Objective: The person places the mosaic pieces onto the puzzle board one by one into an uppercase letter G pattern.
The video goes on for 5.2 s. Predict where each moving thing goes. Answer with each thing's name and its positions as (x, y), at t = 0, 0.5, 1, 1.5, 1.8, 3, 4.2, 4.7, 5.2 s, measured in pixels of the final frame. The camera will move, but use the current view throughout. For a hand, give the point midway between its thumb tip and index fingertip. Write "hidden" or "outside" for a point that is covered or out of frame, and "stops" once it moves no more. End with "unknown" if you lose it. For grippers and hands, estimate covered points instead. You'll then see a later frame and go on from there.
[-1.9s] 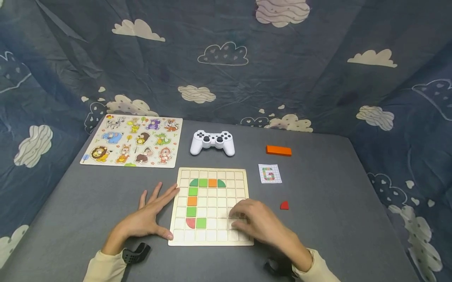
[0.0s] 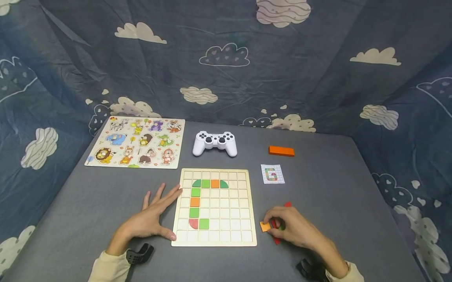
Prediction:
orange square tile: (266, 226) (263, 221) (253, 220) (244, 221) (235, 223) (215, 223) stops
right hand: (272, 226) (270, 222) (261, 221) (251, 223) (242, 224) (222, 224) (228, 222) (260, 220) (277, 221)

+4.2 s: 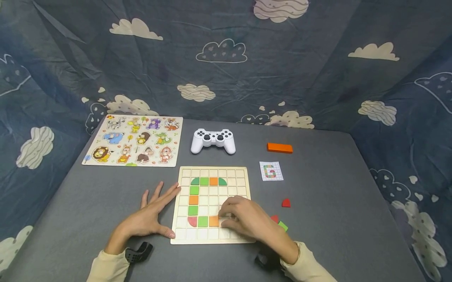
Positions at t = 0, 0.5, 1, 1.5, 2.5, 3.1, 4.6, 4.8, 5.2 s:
red quarter-circle tile: (275, 219) (275, 219) (275, 219) (274, 220) (272, 218) (249, 213) (223, 222) stops
right hand: (227, 219) (258, 217) (276, 218) (277, 220) (275, 216) (254, 210) (229, 218) stops

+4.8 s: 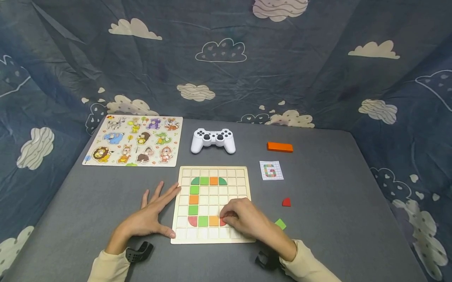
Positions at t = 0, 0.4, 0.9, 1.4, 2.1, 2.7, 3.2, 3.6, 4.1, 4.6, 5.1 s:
green square tile: (281, 224) (281, 224) (281, 224) (281, 224) (280, 225) (277, 222) (267, 216) (247, 214) (229, 210) (224, 210) (224, 210)
right hand: (228, 217) (232, 218) (249, 219) (273, 217) (285, 223) (283, 222) (272, 217) (251, 215) (234, 211) (230, 210) (229, 212)

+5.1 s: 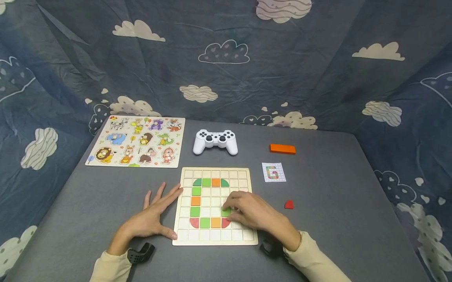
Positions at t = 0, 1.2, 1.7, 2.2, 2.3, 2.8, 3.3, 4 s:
red quarter-circle tile: (289, 205) hidden (289, 205) (289, 204) (287, 204) (281, 202) (266, 200) (252, 200)
right hand: (231, 214) (283, 207) (293, 205) (292, 205) (291, 204) (284, 203) (270, 200) (257, 197)

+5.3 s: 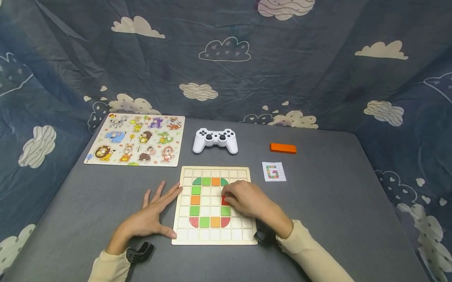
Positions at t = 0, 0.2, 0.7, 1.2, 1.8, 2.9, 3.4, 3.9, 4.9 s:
pinkish-red quarter-circle tile: (278, 236) (278, 236) (278, 236) (278, 236) (278, 236) (273, 232) (255, 216) (234, 207) (216, 200)
right hand: (230, 197) (230, 197) (237, 200) (259, 209) (280, 231) (277, 234) (260, 218) (238, 208) (222, 200)

